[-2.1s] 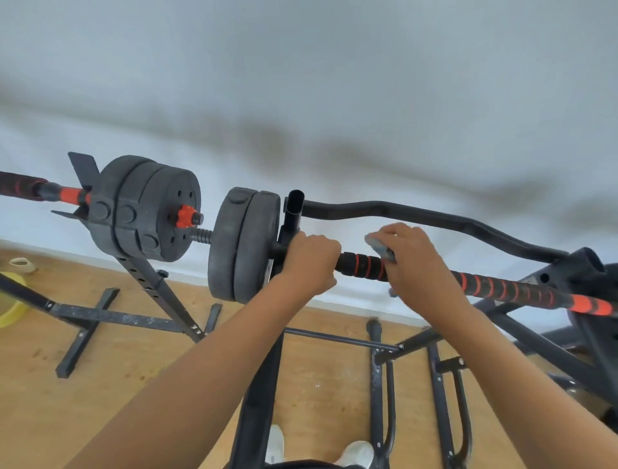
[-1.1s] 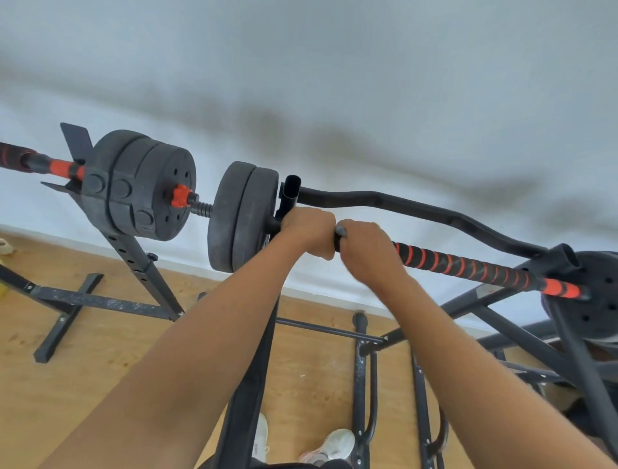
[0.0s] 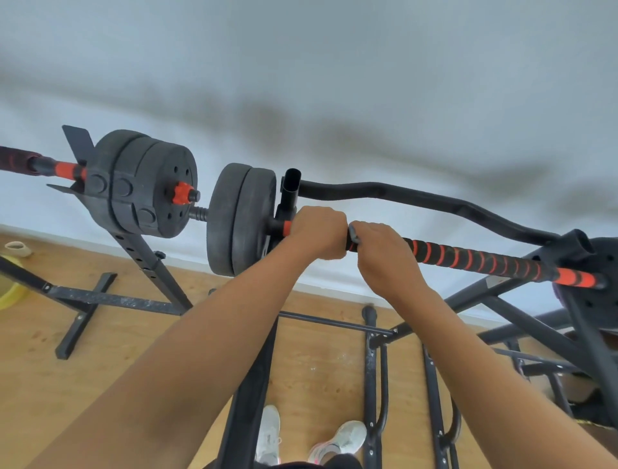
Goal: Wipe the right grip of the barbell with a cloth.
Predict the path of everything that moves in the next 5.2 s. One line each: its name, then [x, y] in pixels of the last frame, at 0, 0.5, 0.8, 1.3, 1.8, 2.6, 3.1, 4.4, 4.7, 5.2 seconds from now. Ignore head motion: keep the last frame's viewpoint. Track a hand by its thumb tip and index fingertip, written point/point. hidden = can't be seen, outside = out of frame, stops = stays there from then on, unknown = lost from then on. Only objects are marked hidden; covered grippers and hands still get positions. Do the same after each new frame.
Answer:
blue-gray striped cloth: [353, 235] [362, 235] [355, 244] [361, 236] [357, 250] [381, 229] [379, 218] [383, 224] [387, 228] [372, 219]
left hand: [333, 240]/[327, 239] [343, 255]/[336, 243] [337, 240]/[332, 240] [336, 247]/[333, 233] [334, 256]/[329, 249] [353, 260]/[331, 243] [347, 261]/[338, 238] [335, 227]/[339, 232] [344, 251]/[337, 242] [355, 244]/[349, 235]
right hand: [369, 248]/[355, 244] [372, 241]/[363, 246] [373, 261]/[359, 224] [365, 249]/[361, 234] [373, 265]/[357, 222] [375, 255]/[361, 223] [390, 223]/[374, 218] [376, 232]/[365, 227] [383, 243]/[365, 225] [384, 222]/[369, 218]

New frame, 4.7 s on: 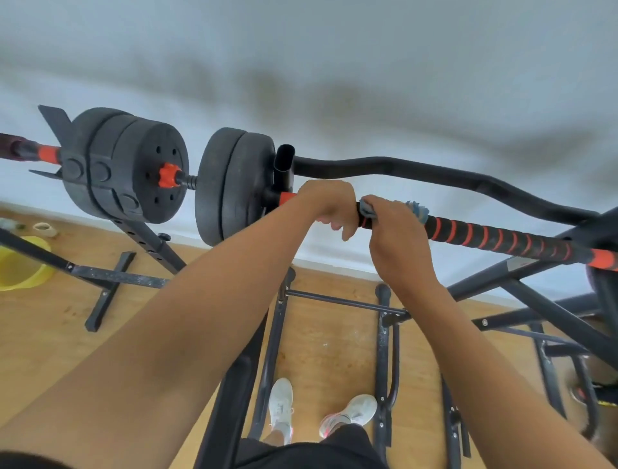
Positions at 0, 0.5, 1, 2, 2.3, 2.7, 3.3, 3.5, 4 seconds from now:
blue-gray striped cloth: [388, 211] [372, 201] [390, 231] [447, 211] [440, 210] [428, 184] [439, 193] [407, 196] [379, 200]
barbell with red-and-black ribbed grip: [449, 230] [452, 239] [445, 227] [464, 231] [455, 229] [455, 229] [445, 229] stops
left hand: [343, 236]/[334, 226] [355, 228]/[348, 218] [354, 238]/[345, 226] [360, 218]/[358, 203] [359, 177]/[365, 171] [316, 162]/[335, 152] [317, 244]/[320, 199] [353, 236]/[362, 197] [350, 219]/[350, 207]
right hand: [384, 227]/[364, 208] [385, 204]/[369, 200] [391, 253]/[366, 234] [450, 189]/[460, 180] [438, 188]/[442, 187] [418, 168]/[417, 157] [437, 179]/[427, 169] [404, 196]/[400, 197] [378, 195]/[376, 203]

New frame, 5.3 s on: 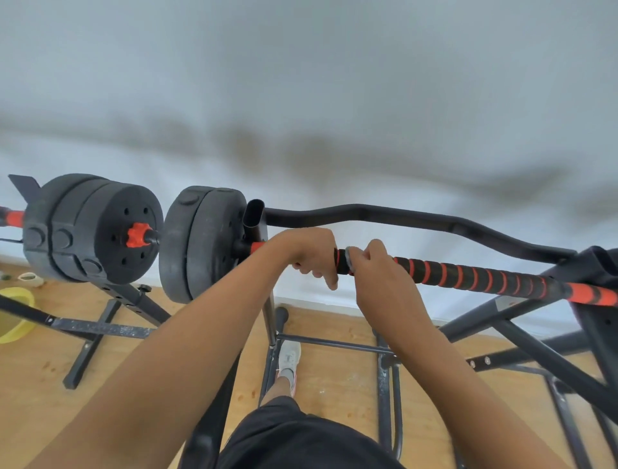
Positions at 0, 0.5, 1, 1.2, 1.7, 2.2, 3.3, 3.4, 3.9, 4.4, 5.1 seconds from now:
blue-gray striped cloth: [351, 261] [353, 252] [371, 265] [387, 267] [361, 271] [398, 281] [369, 264] [356, 267] [381, 296] [372, 273] [379, 261]
left hand: [334, 286]/[321, 276] [319, 261]/[322, 259] [336, 291]/[324, 281] [344, 278]/[335, 258] [334, 262]/[331, 263] [340, 269]/[338, 258] [337, 270]/[334, 263] [328, 259]/[330, 261] [354, 277]/[343, 261] [339, 263]/[339, 262] [351, 261]/[345, 262]
right hand: [364, 277]/[354, 247] [355, 251]/[351, 244] [363, 286]/[352, 244] [382, 257]/[372, 243] [367, 271]/[368, 266] [392, 265]/[387, 252] [365, 260]/[366, 246] [358, 267]/[364, 259] [383, 277]/[375, 252] [372, 268]/[379, 265] [382, 260]/[372, 245]

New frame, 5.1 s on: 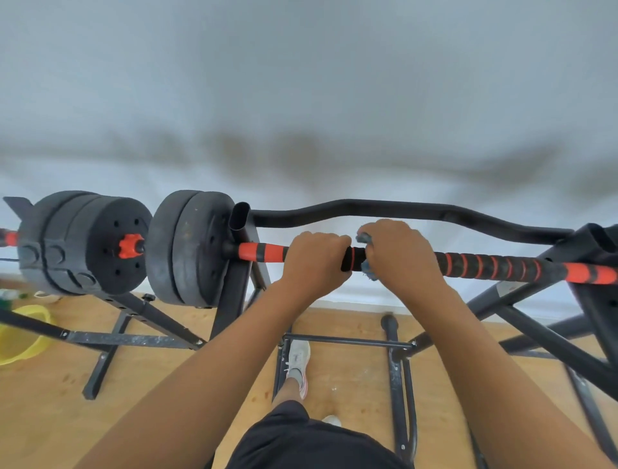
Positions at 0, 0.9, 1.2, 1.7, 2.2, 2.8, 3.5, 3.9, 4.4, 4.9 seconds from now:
blue-gray striped cloth: [368, 255] [369, 252] [365, 258] [378, 260] [378, 262] [384, 261] [386, 278] [375, 279] [389, 293] [377, 273]
left hand: [341, 257]/[334, 258] [350, 265]/[338, 260] [346, 262]/[332, 260] [358, 271]/[340, 252] [351, 268]/[334, 262] [354, 270]/[349, 259] [373, 274]/[353, 259] [349, 258]/[347, 259] [378, 278]/[356, 262] [362, 272]/[347, 258]
right hand: [370, 253]/[360, 239] [367, 246]/[357, 223] [375, 276]/[362, 230] [380, 239]/[370, 213] [362, 277]/[364, 237] [386, 254]/[380, 257] [387, 280]/[377, 237] [381, 262]/[372, 252] [389, 287]/[383, 240] [385, 275]/[372, 248]

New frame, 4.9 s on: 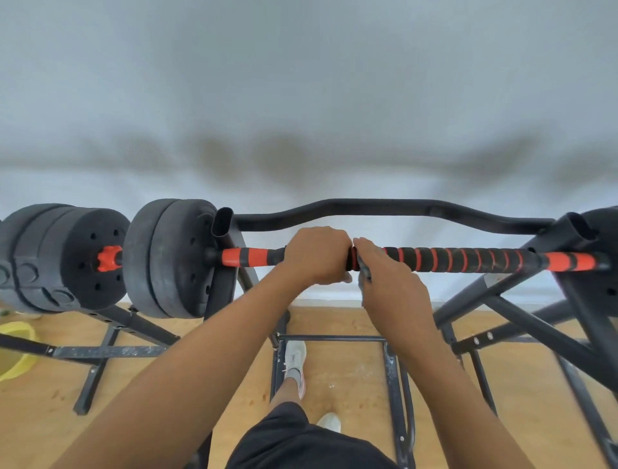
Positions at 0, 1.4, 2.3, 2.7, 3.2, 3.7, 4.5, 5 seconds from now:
blue-gray striped cloth: [364, 271] [384, 246] [391, 260] [394, 260] [390, 253] [401, 253] [402, 254] [405, 258]
left hand: [349, 270]/[334, 257] [366, 268]/[361, 249] [373, 274]/[348, 261] [355, 258]/[354, 262] [365, 273]/[354, 258] [372, 284]/[354, 277] [382, 283]/[358, 277] [357, 264]/[348, 261]
right hand: [372, 273]/[358, 246] [380, 238]/[373, 240] [393, 265]/[376, 251] [399, 276]/[380, 254] [387, 265]/[375, 245] [395, 278]/[385, 237] [401, 278]/[386, 232] [399, 289]/[386, 235]

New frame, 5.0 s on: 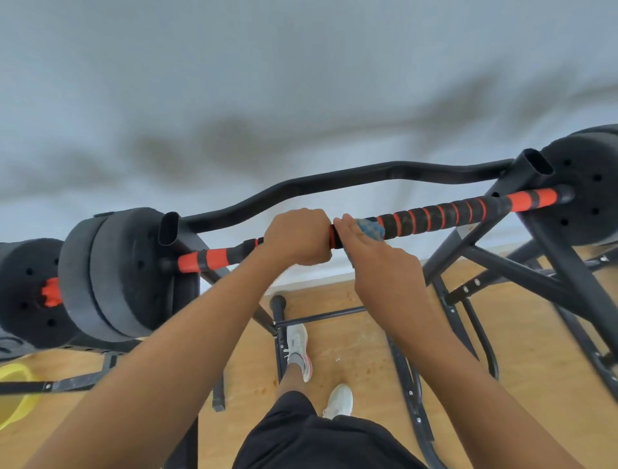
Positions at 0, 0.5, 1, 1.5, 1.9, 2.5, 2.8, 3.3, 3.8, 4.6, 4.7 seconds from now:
blue-gray striped cloth: [368, 230] [374, 298] [412, 275] [374, 221] [368, 217] [376, 248] [375, 243] [381, 261] [382, 278] [390, 304] [391, 303]
barbell with red-and-black ribbed grip: [369, 229] [365, 232] [365, 234] [362, 232] [365, 240] [369, 258] [375, 265] [375, 278] [378, 294] [382, 321] [380, 321]
left hand: [325, 245]/[315, 244] [348, 251]/[334, 241] [342, 222]/[340, 223] [351, 253]/[334, 254] [346, 243]/[331, 240] [349, 262]/[340, 261] [350, 265]/[343, 268] [359, 275]/[348, 281] [374, 307]/[356, 293] [371, 335]/[356, 322] [357, 321]/[351, 327]
right hand: [368, 263]/[344, 211] [388, 295]/[373, 246] [408, 250]/[401, 254] [367, 218]/[368, 217] [367, 225]/[366, 218] [384, 260]/[378, 244] [375, 249]/[375, 243] [382, 268]/[382, 257] [381, 281]/[383, 272] [392, 309]/[391, 296] [396, 311]/[394, 300]

